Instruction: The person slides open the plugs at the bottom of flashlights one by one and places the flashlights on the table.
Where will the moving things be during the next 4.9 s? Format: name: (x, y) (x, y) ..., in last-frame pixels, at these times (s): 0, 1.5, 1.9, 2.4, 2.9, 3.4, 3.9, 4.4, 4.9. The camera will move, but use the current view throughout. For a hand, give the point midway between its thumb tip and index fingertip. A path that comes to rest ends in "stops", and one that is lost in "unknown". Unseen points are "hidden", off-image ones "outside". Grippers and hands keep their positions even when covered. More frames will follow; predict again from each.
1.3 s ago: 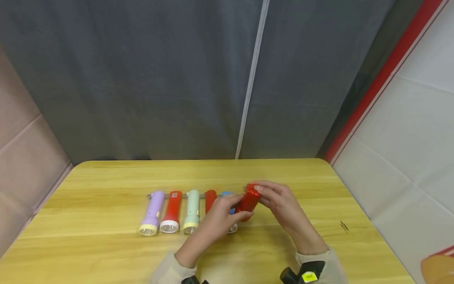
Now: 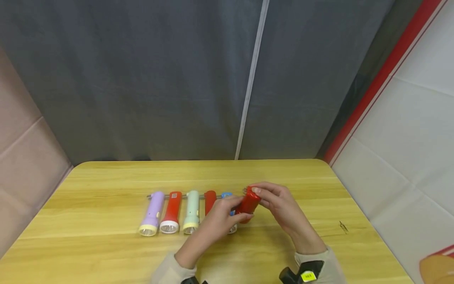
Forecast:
left hand: (253, 210) (254, 214) (254, 216) (254, 214) (253, 210) (257, 212) (256, 216) (254, 216) (254, 224)

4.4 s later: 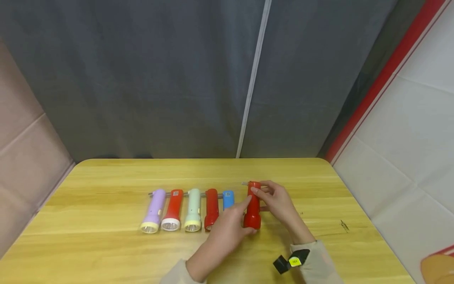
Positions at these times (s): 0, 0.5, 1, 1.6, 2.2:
left hand: (255, 215) (255, 222) (254, 226) (253, 226) (250, 223)
right hand: (254, 187) (253, 191) (251, 193) (249, 196) (247, 195)

